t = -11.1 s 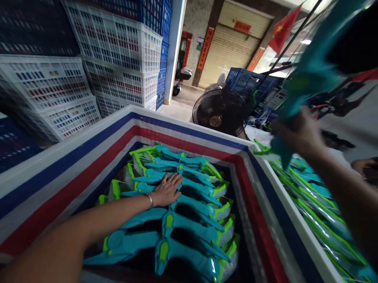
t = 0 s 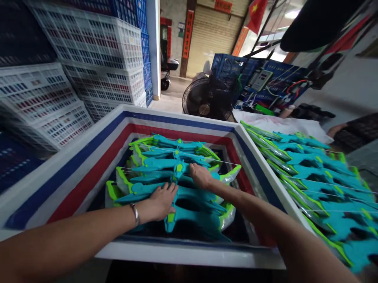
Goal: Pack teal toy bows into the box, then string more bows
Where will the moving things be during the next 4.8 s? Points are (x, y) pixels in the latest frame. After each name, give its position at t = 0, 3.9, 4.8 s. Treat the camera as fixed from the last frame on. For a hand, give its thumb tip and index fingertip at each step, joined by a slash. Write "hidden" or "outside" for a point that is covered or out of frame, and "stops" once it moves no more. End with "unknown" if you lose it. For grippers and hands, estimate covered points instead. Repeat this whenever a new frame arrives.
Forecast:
teal toy bow with green tips: hidden (363, 210) (179, 144)
right hand: (191, 171)/(190, 169) (348, 190)/(345, 197) (194, 147)/(190, 145)

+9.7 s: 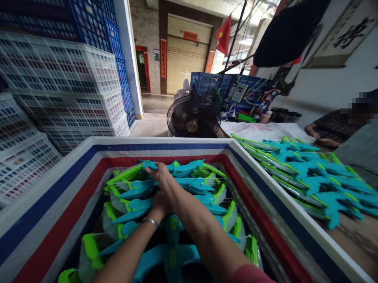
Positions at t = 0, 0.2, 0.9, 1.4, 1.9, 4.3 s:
teal toy bow with green tips: hidden (179, 166) (176, 166) (171, 166) (172, 166) (175, 166)

